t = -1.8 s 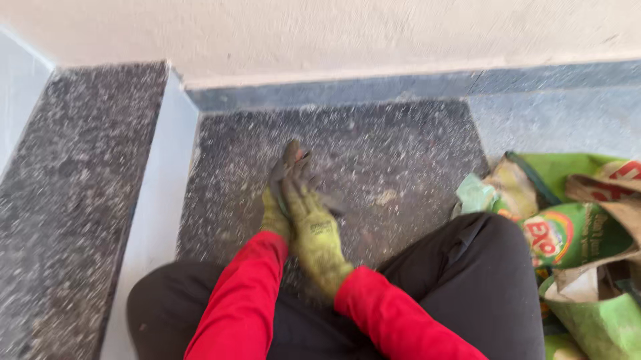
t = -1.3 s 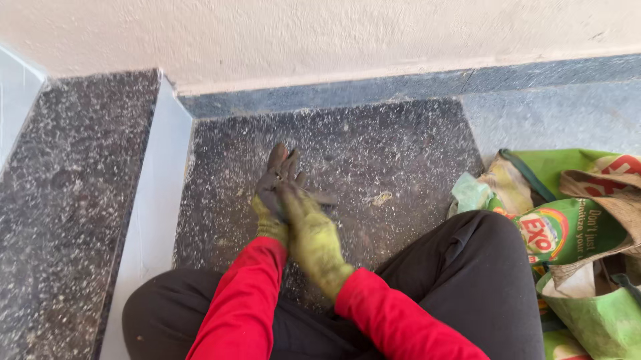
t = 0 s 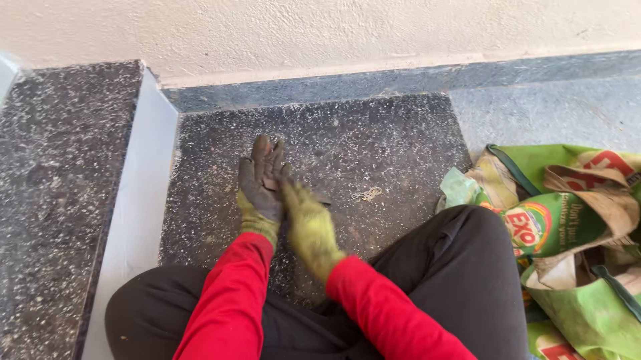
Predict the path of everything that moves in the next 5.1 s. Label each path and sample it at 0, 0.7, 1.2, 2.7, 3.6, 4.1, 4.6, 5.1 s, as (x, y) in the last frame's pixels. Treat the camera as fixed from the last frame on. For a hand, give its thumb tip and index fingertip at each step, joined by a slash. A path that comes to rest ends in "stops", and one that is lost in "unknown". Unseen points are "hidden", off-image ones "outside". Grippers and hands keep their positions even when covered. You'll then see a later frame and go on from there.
flat metal blade: (274, 186) (277, 197) (286, 193) (272, 185) (276, 193) (315, 200) (313, 200) hidden
small green abrasive pad: (283, 198) (288, 201) (298, 200) (283, 197) (292, 201) (279, 202) (276, 198) hidden
left hand: (241, 159)/(261, 139) (276, 154)/(273, 154) (270, 165)/(265, 147) (232, 158)/(260, 140) (269, 165)/(260, 139) (243, 157)/(267, 140) (233, 167)/(258, 149) (259, 156)/(266, 151)
right hand: (302, 216)/(287, 179) (295, 223)/(292, 184) (317, 212)/(303, 182) (305, 221)/(289, 178) (305, 210)/(293, 183) (299, 220)/(278, 181) (299, 224)/(284, 189) (308, 219)/(286, 184)

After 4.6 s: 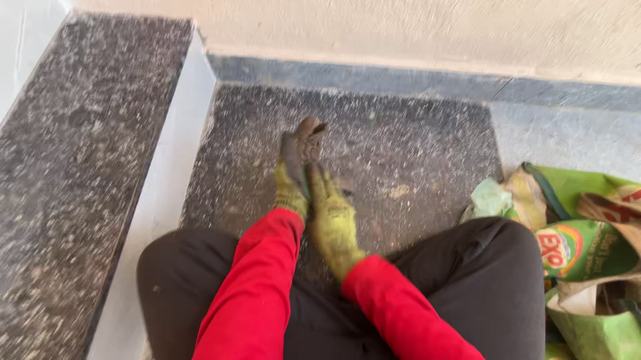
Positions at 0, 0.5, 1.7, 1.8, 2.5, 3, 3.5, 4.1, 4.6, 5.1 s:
flat metal blade: (346, 192) hidden (316, 183) (317, 181) (313, 175) (314, 178) (315, 181) (355, 199) (315, 180) (321, 184)
small green abrasive pad: (307, 183) hidden (330, 193) (329, 189) (323, 187) hidden hidden hidden (321, 188) (327, 190)
left hand: (274, 145)/(301, 132) (304, 138)/(309, 134) (315, 183)/(312, 136) (295, 141)/(310, 130) (307, 135)/(311, 132) (298, 137)/(312, 133) (307, 136)/(314, 132) (310, 147)/(314, 126) (316, 160)/(311, 129) (313, 150)/(314, 138)
right hand: (325, 213)/(317, 176) (337, 209)/(323, 171) (341, 205)/(335, 173) (339, 200)/(332, 177) (340, 211)/(333, 174) (329, 210)/(328, 173) (336, 207)/(332, 178) (326, 207)/(323, 172) (340, 206)/(330, 174) (336, 196)/(329, 168)

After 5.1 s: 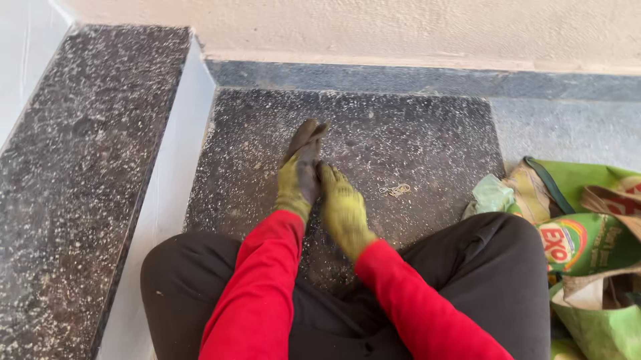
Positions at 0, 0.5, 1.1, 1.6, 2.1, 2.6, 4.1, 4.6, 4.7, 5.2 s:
flat metal blade: (316, 183) (323, 187) (333, 190) (327, 188) hidden hidden hidden (317, 182) (324, 184) (319, 179)
left hand: (307, 148)/(308, 137) (317, 146)/(323, 128) (315, 138)/(331, 140) (324, 144)/(332, 144) (327, 147)/(330, 129) (327, 143)/(320, 127) (312, 142)/(318, 132) (308, 144)/(308, 132) (318, 147)/(312, 130) (308, 143)/(318, 154)
right hand: (331, 193)/(324, 166) (332, 208)/(329, 178) (334, 209)/(335, 180) (331, 218)/(340, 178) (327, 193)/(327, 171) (327, 212)/(336, 179) (321, 202)/(331, 165) (331, 212)/(330, 173) (333, 198)/(328, 185) (329, 202)/(329, 170)

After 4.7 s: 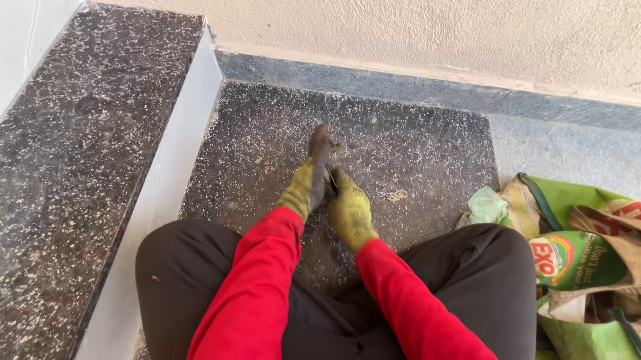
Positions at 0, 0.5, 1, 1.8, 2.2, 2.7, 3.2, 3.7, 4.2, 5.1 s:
flat metal blade: (330, 180) (324, 176) hidden hidden (320, 173) (320, 168) (321, 171) (322, 174) (323, 171) hidden
small green abrasive pad: (334, 181) (331, 184) (324, 189) (328, 185) (330, 183) (326, 184) (318, 182) (329, 178) (329, 183) hidden
left hand: (328, 143)/(321, 127) (317, 139)/(324, 151) (334, 143)/(319, 128) (315, 127)/(326, 137) (305, 130)/(316, 142) (310, 135)/(311, 125) (313, 137)/(315, 137) (319, 144)/(307, 127) (314, 141)/(321, 129) (317, 141)/(307, 121)
right hand: (337, 195)/(333, 182) (333, 199)/(336, 167) (328, 212)/(335, 172) (327, 194)/(332, 158) (337, 191)/(336, 163) (329, 210)/(338, 176) (325, 211)/(331, 175) (336, 196)/(339, 163) (330, 194)/(330, 161) (328, 200)/(330, 164)

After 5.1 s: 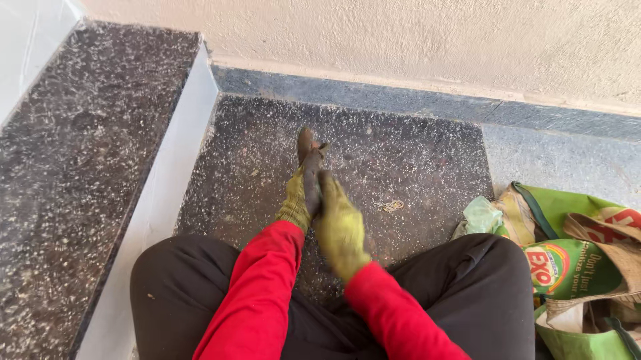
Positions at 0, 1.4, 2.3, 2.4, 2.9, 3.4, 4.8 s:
flat metal blade: hidden hidden hidden (321, 186) (312, 182) (315, 185) (296, 183)
small green abrasive pad: hidden (326, 186) (334, 195) (334, 196) (322, 192) (301, 193) (304, 197)
left hand: (314, 151)/(304, 130) (327, 148)/(326, 139) (330, 147)/(323, 148) (312, 149)/(311, 135) (305, 149)/(300, 133) (297, 161)/(305, 138) (283, 155)/(294, 143)
right hand: (325, 210)/(327, 174) (332, 205)/(332, 175) (331, 210)/(328, 174) (338, 209)/(336, 184) (339, 209)/(334, 181) (319, 217)/(317, 180) (335, 222)/(328, 197)

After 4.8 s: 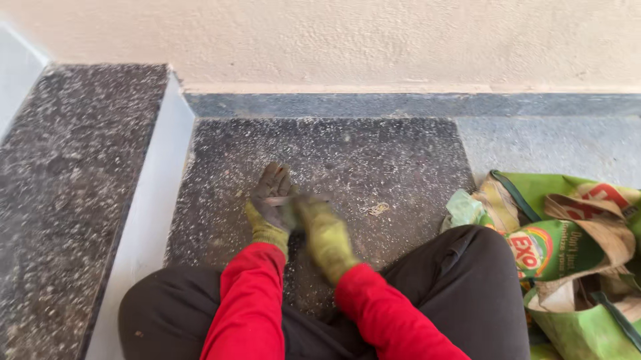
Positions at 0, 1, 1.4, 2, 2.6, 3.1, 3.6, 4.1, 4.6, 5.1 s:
flat metal blade: (279, 201) (290, 199) (290, 198) (294, 202) (298, 205) (309, 203) (330, 209) (331, 212) (292, 202) (302, 203)
small green abrasive pad: (290, 213) (304, 207) (306, 208) (309, 210) (314, 210) (301, 213) (301, 211) (302, 209) (303, 207) (318, 205)
left hand: (263, 176)/(273, 163) (268, 174)/(288, 161) (266, 170)/(285, 159) (265, 173)/(288, 158) (265, 175)/(278, 165) (265, 176)/(289, 164) stops
right hand: (324, 234)/(314, 210) (322, 216)/(302, 190) (318, 231)/(307, 200) (323, 227)/(314, 188) (331, 232)/(324, 192) (332, 236)/(305, 195) (317, 228)/(298, 198) (323, 233)/(301, 200) (324, 216)/(312, 192) (332, 217)/(329, 202)

